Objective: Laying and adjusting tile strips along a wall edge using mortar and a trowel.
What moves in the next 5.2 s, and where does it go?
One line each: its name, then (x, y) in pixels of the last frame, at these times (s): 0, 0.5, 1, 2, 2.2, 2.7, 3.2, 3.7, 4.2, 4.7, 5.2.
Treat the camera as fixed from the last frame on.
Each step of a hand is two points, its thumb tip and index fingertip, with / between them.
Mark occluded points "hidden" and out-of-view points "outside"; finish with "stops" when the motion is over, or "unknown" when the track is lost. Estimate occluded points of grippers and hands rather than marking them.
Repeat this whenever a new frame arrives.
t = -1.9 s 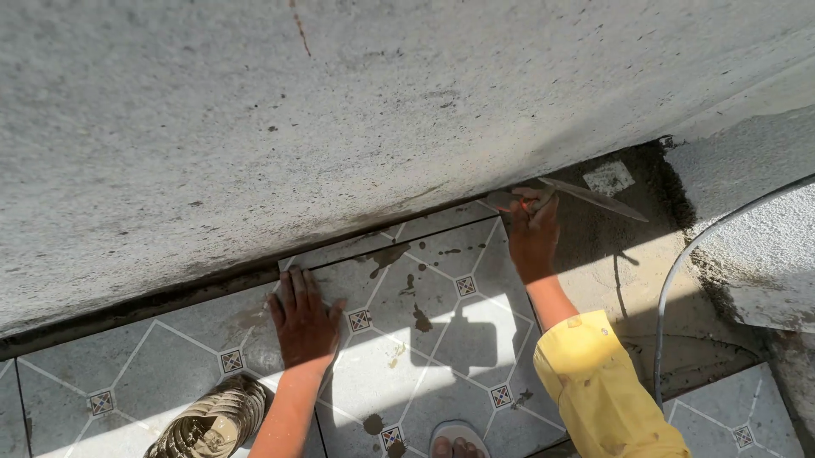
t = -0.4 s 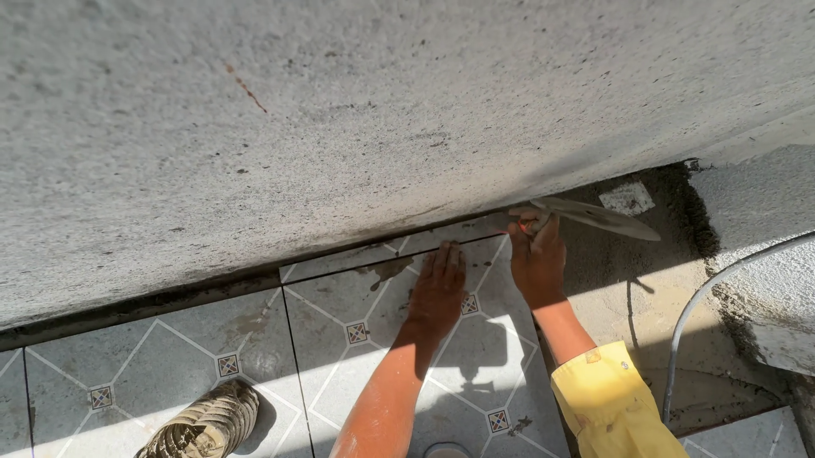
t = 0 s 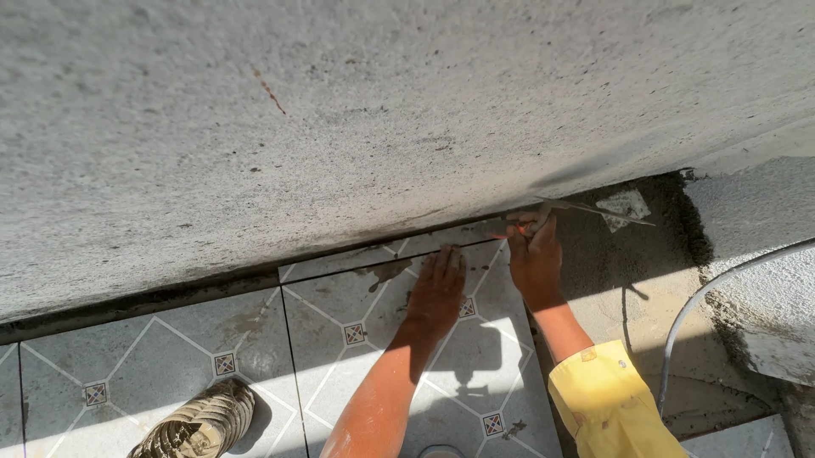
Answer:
steel trowel with orange-grey handle: (576, 207) (561, 223) (571, 210) (571, 226) (586, 201) (594, 223) (561, 228) (550, 224) (551, 227) (575, 228) (564, 214)
left hand: (464, 292)/(460, 254) (467, 293)/(462, 254) (468, 291)/(463, 251) (471, 295)/(464, 253) (483, 300)/(470, 252) (493, 295)/(474, 246) (479, 301)/(454, 252) (478, 306)/(453, 258) (472, 307)/(450, 259) (467, 311)/(447, 260) (398, 302)/(385, 276)
right hand: (509, 228)/(532, 211) (502, 225)/(515, 218) (503, 227)/(517, 218) (512, 229)/(527, 219) (514, 226)/(530, 218) (519, 225)/(535, 216) (506, 233)/(523, 226) (481, 240)/(495, 230) (488, 237)/(504, 224) (503, 234)/(518, 223) (505, 229)/(519, 219)

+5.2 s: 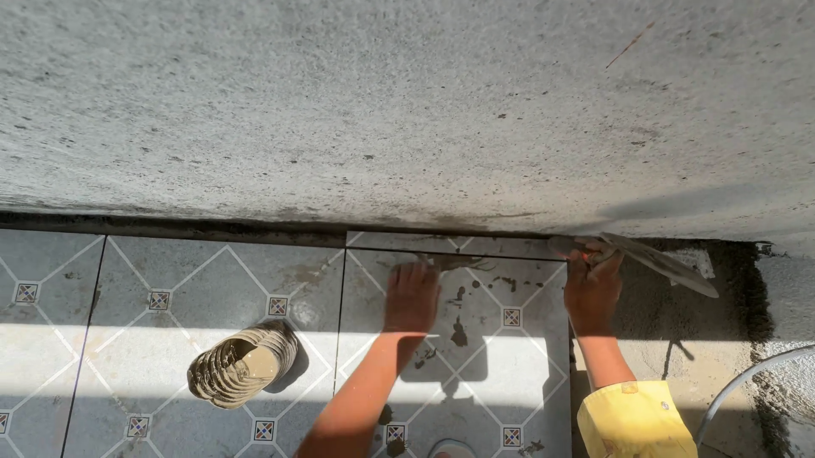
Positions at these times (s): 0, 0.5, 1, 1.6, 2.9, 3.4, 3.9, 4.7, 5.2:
steel trowel with orange-grey handle: (639, 253) (652, 249) (654, 251) (659, 249) (657, 237) (599, 236) (580, 243) (482, 255) (451, 253)
left hand: (447, 295)/(441, 267) (350, 246)/(339, 236) (355, 248)/(342, 239) (349, 245)/(350, 234) (352, 247)/(351, 233) (351, 244)/(352, 231) (352, 245)/(354, 234) (387, 284)/(374, 247) (406, 293)/(386, 249)
right hand: (574, 252)/(590, 247) (583, 249)/(604, 244) (583, 246)/(606, 242) (584, 248)/(603, 245) (574, 244)/(590, 240) (539, 248)/(555, 239) (517, 249)/(532, 236) (498, 314)/(508, 299) (471, 321)/(479, 310)

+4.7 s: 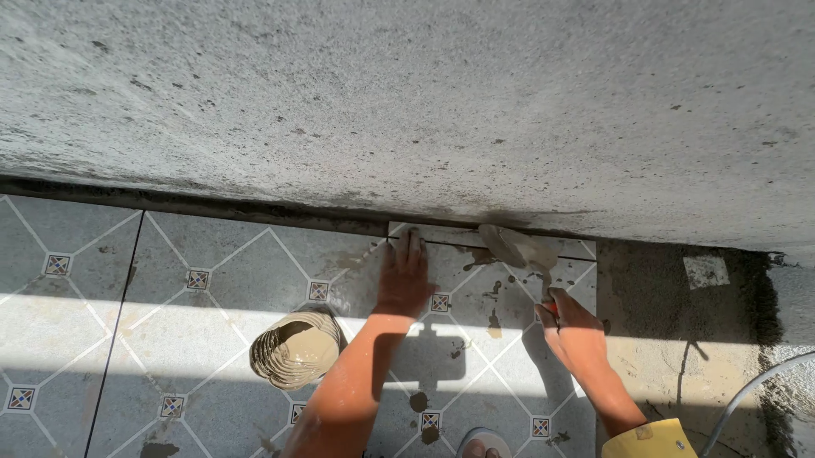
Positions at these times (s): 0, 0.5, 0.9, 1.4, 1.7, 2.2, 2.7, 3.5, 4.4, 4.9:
steel trowel with orange-grey handle: (525, 252) (496, 249) (546, 264) (502, 218) (517, 222) (547, 232) (543, 238) (655, 290) (798, 337) (680, 269)
left hand: (426, 276)/(415, 239) (447, 286)/(429, 241) (449, 285)/(423, 239) (448, 288)/(426, 245) (447, 287)/(425, 244) (462, 290)/(448, 246) (468, 293)/(456, 247) (482, 296)/(469, 252) (570, 318)/(567, 268) (562, 312)/(558, 263)
right hand: (540, 310)/(550, 295) (515, 315)/(522, 305) (493, 294)/(488, 280) (452, 234)/(462, 227) (457, 235)/(465, 222) (488, 239)/(496, 226) (496, 243)/(506, 231) (601, 333)/(597, 330) (685, 340)/(687, 328) (619, 258)/(627, 248)

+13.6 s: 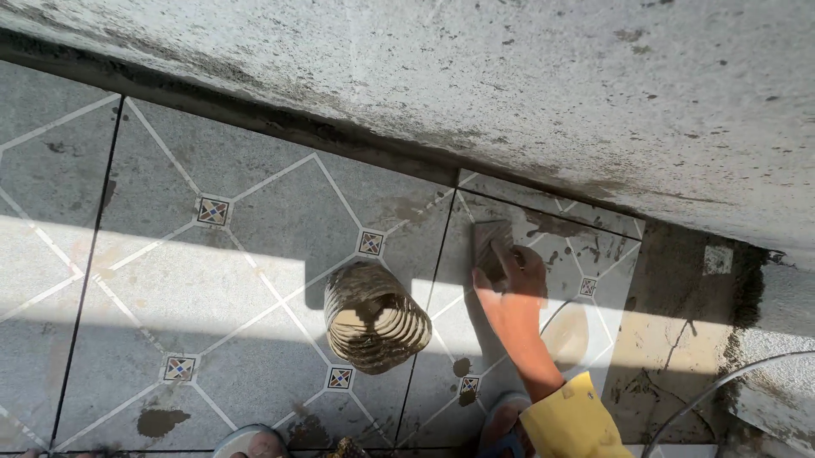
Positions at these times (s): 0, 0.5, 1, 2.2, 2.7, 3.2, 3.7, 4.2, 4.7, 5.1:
steel trowel with orange-grey handle: (564, 338) (564, 338) (564, 338) (604, 347) (644, 243) (632, 229) (649, 232) (642, 226) (568, 346) (568, 354)
small brownish tile offcut: (493, 244) (481, 228) (484, 220) (452, 220) (517, 262) (517, 262) (517, 262) (517, 262) (513, 274) (502, 276)
right hand: (488, 277)/(507, 246) (457, 266)/(478, 228) (455, 252)/(482, 214) (573, 398)/(571, 389) (574, 235)/(579, 223) (562, 213)/(571, 213) (570, 213)/(579, 201) (585, 245)/(595, 237) (557, 377)/(585, 347) (487, 317)/(506, 287)

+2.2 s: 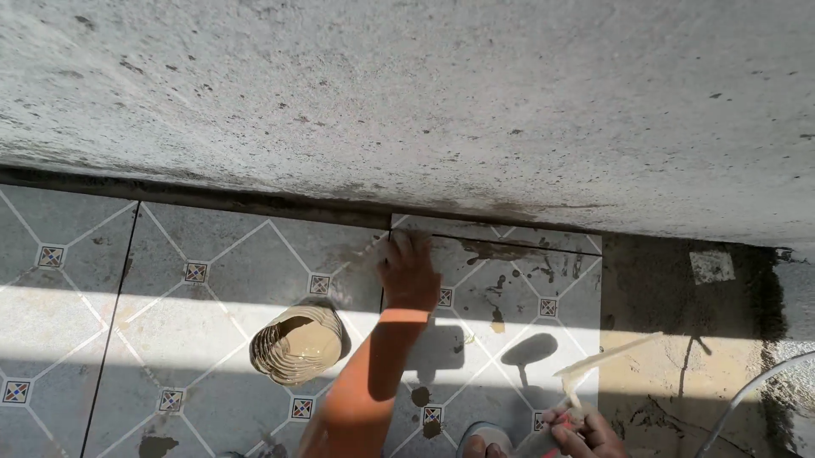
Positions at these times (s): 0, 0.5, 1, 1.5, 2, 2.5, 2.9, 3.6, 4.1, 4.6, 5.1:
steel trowel with orange-grey handle: (588, 364) (542, 247) (530, 236) (526, 236) (530, 232) (542, 365) (530, 370) stops
small brownish tile offcut: (386, 254) (454, 283) (454, 283) (454, 283) (454, 283) (451, 295) (431, 297) (423, 237) (427, 227) (428, 252) (434, 232)
left hand: (437, 279)/(426, 242) (453, 265)/(433, 234) (458, 272)/(436, 237) unknown
right hand: (556, 422)/(558, 413) (477, 249)/(483, 238) (466, 232)/(478, 231) (459, 231)/(465, 219) (484, 257)/(495, 249) (533, 399)/(558, 364) (418, 335)/(436, 306) (409, 265)/(425, 235) (410, 250)/(429, 227) (409, 267)/(425, 235) (417, 255)/(435, 223)

